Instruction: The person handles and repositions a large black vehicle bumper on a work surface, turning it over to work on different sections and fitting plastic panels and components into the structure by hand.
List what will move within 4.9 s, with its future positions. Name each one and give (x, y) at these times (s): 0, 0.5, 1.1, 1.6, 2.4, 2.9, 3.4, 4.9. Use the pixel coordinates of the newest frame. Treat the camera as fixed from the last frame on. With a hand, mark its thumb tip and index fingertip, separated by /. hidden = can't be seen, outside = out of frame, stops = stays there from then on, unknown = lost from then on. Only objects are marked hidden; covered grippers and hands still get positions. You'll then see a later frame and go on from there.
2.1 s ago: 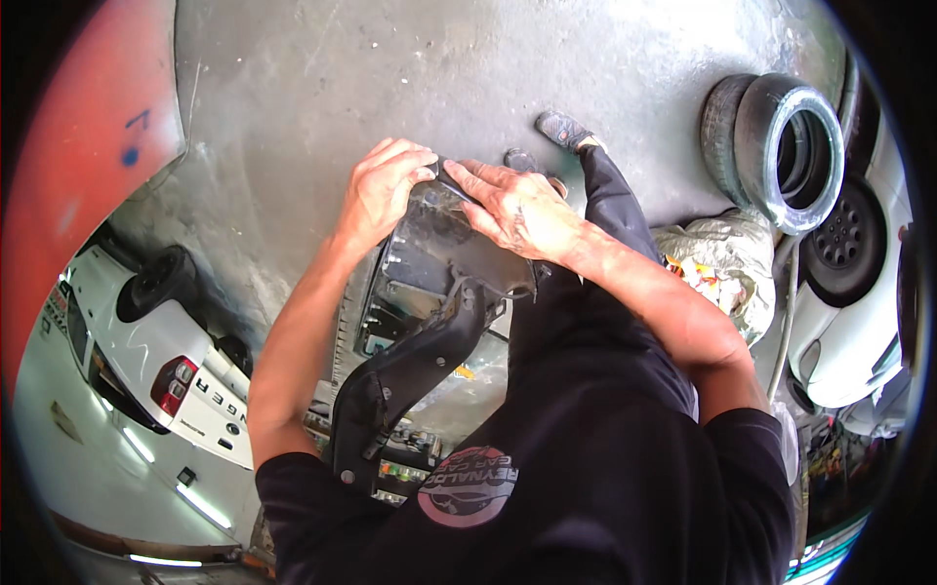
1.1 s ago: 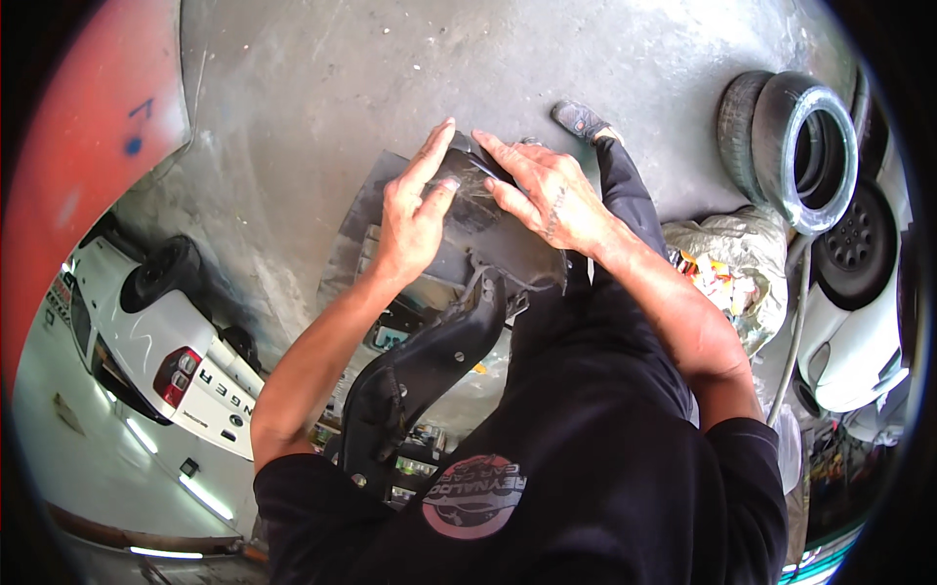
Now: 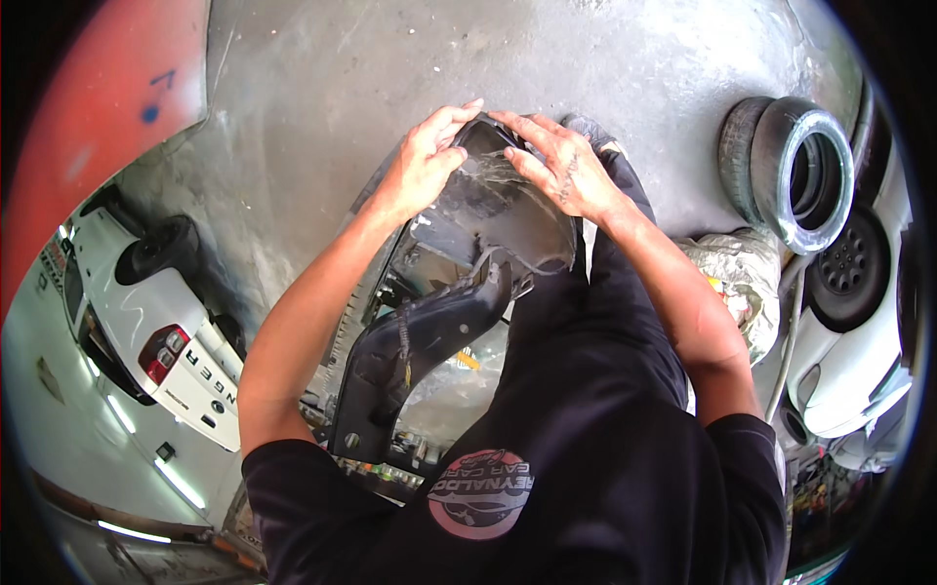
large black vehicle bumper: (417, 278) (413, 285) (363, 340) (363, 340) (363, 340) (363, 340) (363, 340) (388, 355)
left hand: (458, 152)/(479, 110) (416, 171)/(421, 131) (370, 416)/(363, 405) (574, 397)/(575, 386) (546, 405)/(545, 399) (478, 436)/(478, 431) (419, 431)/(421, 426) (339, 410)/(329, 399)
right hand: (515, 152)/(500, 109) (513, 152)/(494, 106) (594, 119)/(593, 114) (645, 224)/(643, 214) (473, 377)/(473, 373) (402, 430)/(401, 426) (381, 439)/(381, 434) (369, 432)/(368, 426)

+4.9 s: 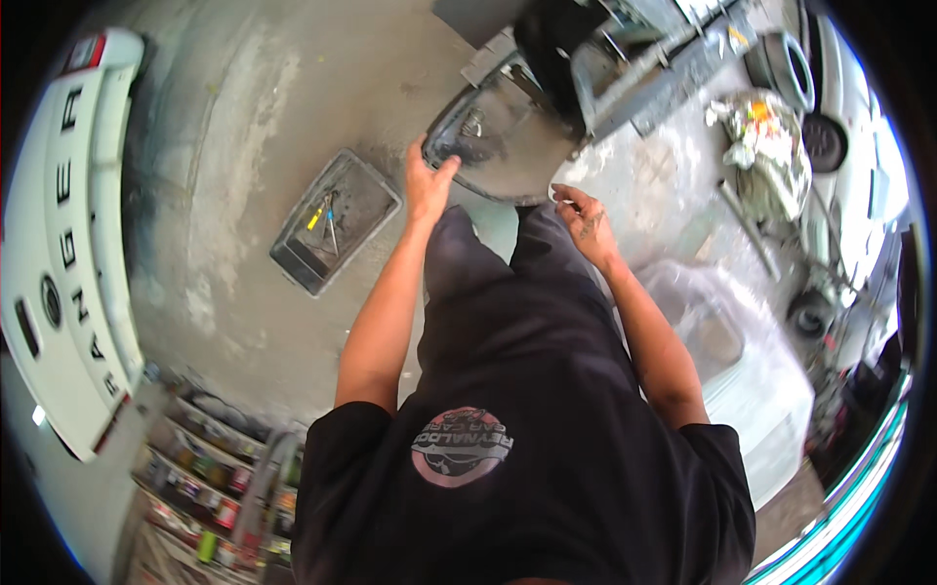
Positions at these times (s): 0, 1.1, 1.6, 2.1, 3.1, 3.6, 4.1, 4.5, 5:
large black vehicle bumper: (586, 66) (476, 55) (470, 51) (480, 6) (486, 4) (499, 29) (532, 40) (563, 49) (571, 58)
left hand: (454, 156)/(424, 132) (405, 137)/(403, 129) (408, 122)/(400, 117) (446, 99)/(431, 97) (452, 91)/(430, 89) (459, 88)/(454, 73) (447, 80)/(445, 80) (479, 82)/(469, 81) (482, 86)/(477, 83)
right hand: (562, 201)/(557, 185) (519, 235)/(541, 197) (517, 235)/(539, 197) (512, 232)/(537, 196) (513, 232)/(532, 199) (515, 229)/(526, 200) (522, 227)/(518, 204) (528, 221)/(526, 205) (535, 214)/(533, 204)

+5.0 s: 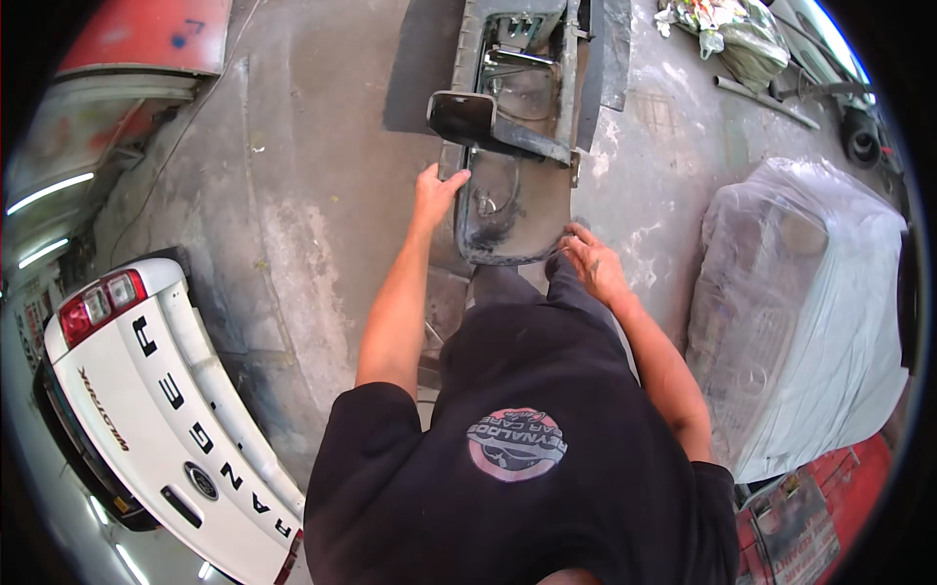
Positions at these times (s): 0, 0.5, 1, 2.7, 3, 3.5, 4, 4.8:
large black vehicle bumper: (520, 80) (524, 76) (511, 82) (491, 76) (492, 70) (522, 65) (491, 68) (525, 65)
left hand: (466, 168)/(462, 167) (474, 159)/(452, 142) (462, 167)/(453, 157) (424, 121)/(436, 132) (421, 116)/(428, 128) unknown
right hand: (571, 249)/(565, 241) (571, 248)/(568, 230) (559, 258)/(559, 225) (572, 203)/(568, 186) (562, 209)/(564, 185) stops

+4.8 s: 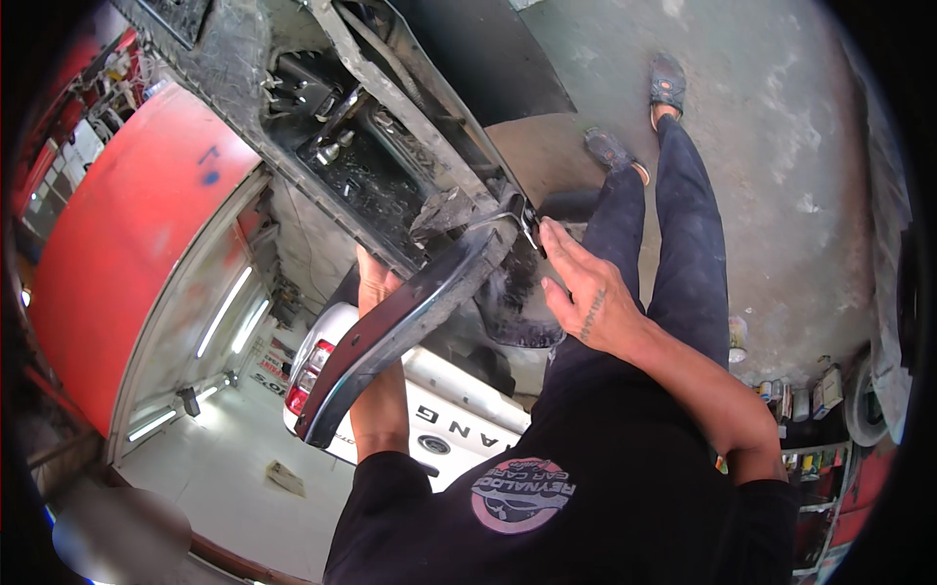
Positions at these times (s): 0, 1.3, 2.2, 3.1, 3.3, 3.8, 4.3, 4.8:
large black vehicle bumper: (348, 124) (343, 123) (361, 133) (358, 139) (362, 144) (346, 120) (356, 144) (356, 145)
right hand: (554, 279)/(550, 220) (488, 192)/(498, 123) (506, 211)/(523, 147) (516, 227)/(523, 170) (519, 226)/(526, 168) unknown

